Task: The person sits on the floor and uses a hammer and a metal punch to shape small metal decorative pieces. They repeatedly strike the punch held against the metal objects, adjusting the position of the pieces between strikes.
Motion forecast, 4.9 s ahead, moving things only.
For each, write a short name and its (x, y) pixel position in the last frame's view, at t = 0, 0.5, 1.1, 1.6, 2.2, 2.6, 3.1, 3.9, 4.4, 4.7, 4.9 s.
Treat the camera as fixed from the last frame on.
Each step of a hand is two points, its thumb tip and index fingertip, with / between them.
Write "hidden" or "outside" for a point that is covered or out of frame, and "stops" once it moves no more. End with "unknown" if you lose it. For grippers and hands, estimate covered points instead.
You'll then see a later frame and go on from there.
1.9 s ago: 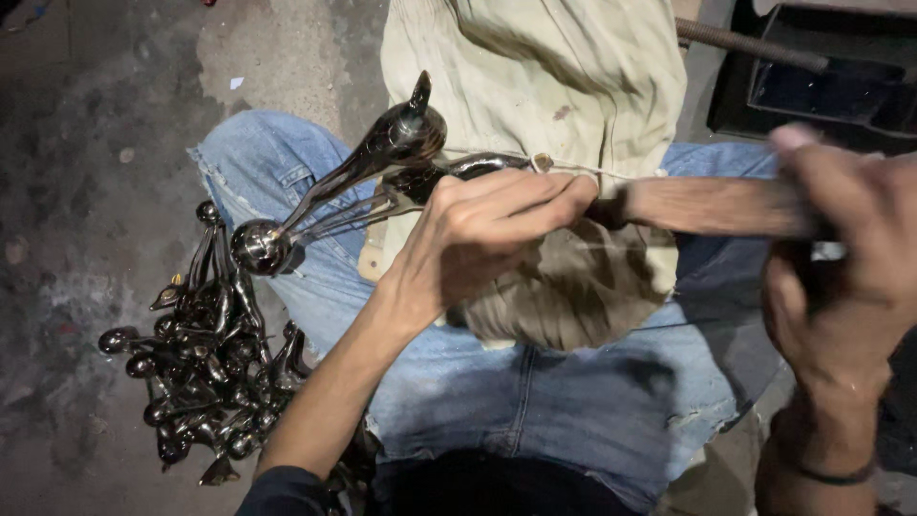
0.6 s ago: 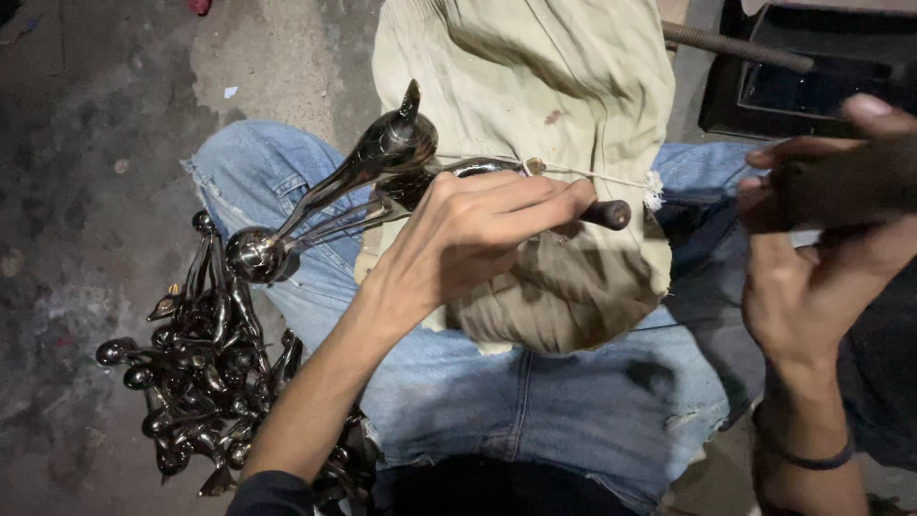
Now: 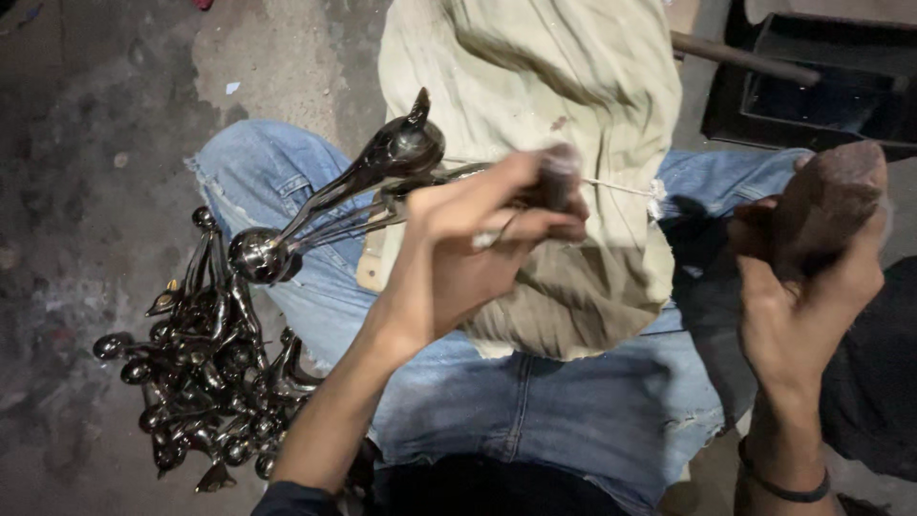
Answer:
wooden mallet stick: (828, 208) (857, 153) (870, 123) (828, 95) (697, 120) (825, 93) (709, 120) (707, 167) (879, 94) (695, 117) (888, 70)
metal punch: (556, 183) (576, 176) (589, 181) (586, 169) (577, 171) (585, 167) (575, 172) (569, 185) (584, 165) (561, 163) (550, 175)
left hand: (548, 208)/(572, 163) (542, 200)/(580, 151) (550, 190)/(589, 155) (543, 179)/(581, 148) (534, 193)/(570, 154) (560, 182)/(579, 155) (559, 179)/(575, 147) (546, 178)/(590, 142) (539, 181)/(581, 145) (540, 185)/(558, 144) (536, 192)/(546, 153)
right hand: (746, 229)/(801, 177) (787, 191)/(838, 140) (774, 183)/(806, 115) (811, 179)/(832, 91) (799, 162)/(799, 80) (789, 147)/(799, 58) (826, 154)/(831, 79) (783, 186)/(774, 132) (772, 148)/(790, 66) (815, 155)/(749, 72) (778, 104)/(762, 35)

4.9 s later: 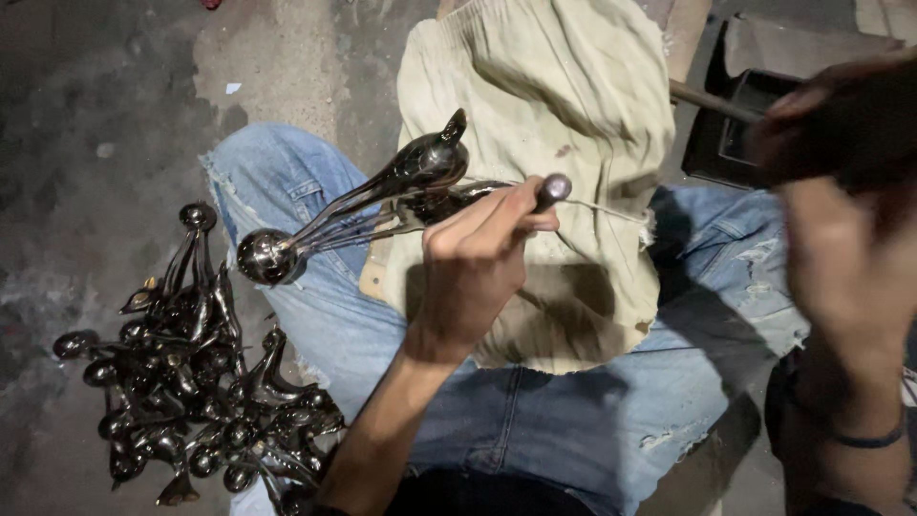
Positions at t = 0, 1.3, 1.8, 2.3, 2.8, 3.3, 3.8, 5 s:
wooden mallet stick: (848, 126) hidden hidden hidden hidden hidden hidden (815, 240)
metal punch: (545, 196) (366, 200) (428, 184) (411, 246) (497, 317) (444, 303) (441, 289) (527, 395)
shiny metal deer figurine: (400, 192) (400, 192) (426, 193) (505, 370) (524, 413) (507, 449) (508, 431) (496, 448)
left hand: (530, 211)/(543, 176) (415, 195)/(370, 149) (403, 192)/(417, 137) (455, 264)/(433, 271) (514, 333)/(505, 312) (480, 307)/(478, 297) (479, 306)/(471, 282) (547, 416)/(549, 377)
right hand: (754, 148)/(744, 86) (604, 188)/(620, 141) (657, 133)/(674, 99) (585, 412)/(589, 377) (553, 494)/(541, 440) outside/(518, 480) outside/(535, 488) (813, 258)/(806, 245)

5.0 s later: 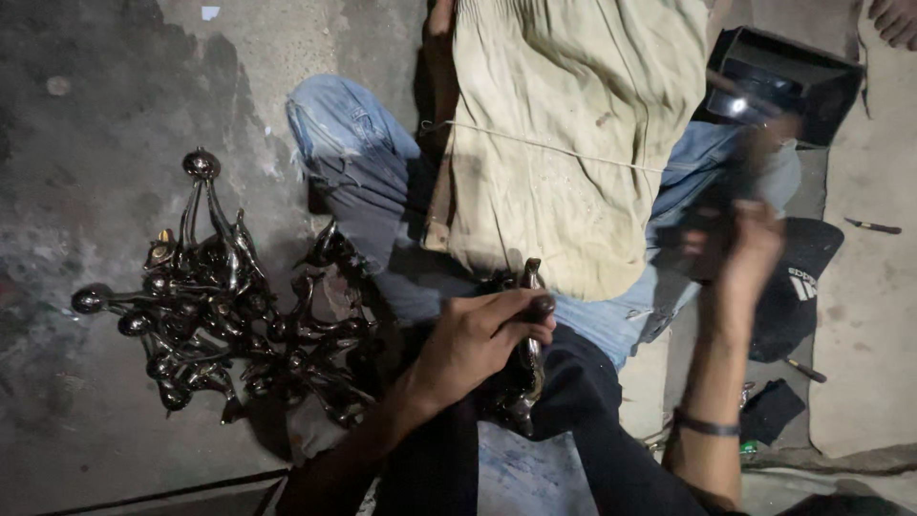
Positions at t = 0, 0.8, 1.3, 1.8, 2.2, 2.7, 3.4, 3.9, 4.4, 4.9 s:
wooden mallet stick: (755, 169) (639, 264) (687, 225) (618, 231) (564, 291) (632, 224) (594, 263) (564, 287) (646, 229) (590, 291)
metal punch: (530, 311) (556, 308) (531, 312) (520, 310) (530, 312) (541, 314) (537, 316) (534, 316) (532, 317) (526, 326)
left hand: (546, 326)/(548, 296) (546, 321)/(560, 292) (538, 324)/(544, 298) (532, 325)/(533, 316) (540, 334)/(544, 304) (543, 330)/(548, 303) (538, 332)/(544, 303) (538, 338)/(539, 325) (538, 336)/(542, 313) (537, 341)/(535, 326)
right hand: (752, 186)/(747, 171) (692, 271)/(679, 237) (694, 261)/(702, 183) (661, 259)/(638, 176) (618, 278)/(550, 237) (668, 258)/(645, 179) (659, 297)/(612, 223) (630, 302)/(595, 231) (645, 274)/(607, 221) (671, 302)/(620, 256)

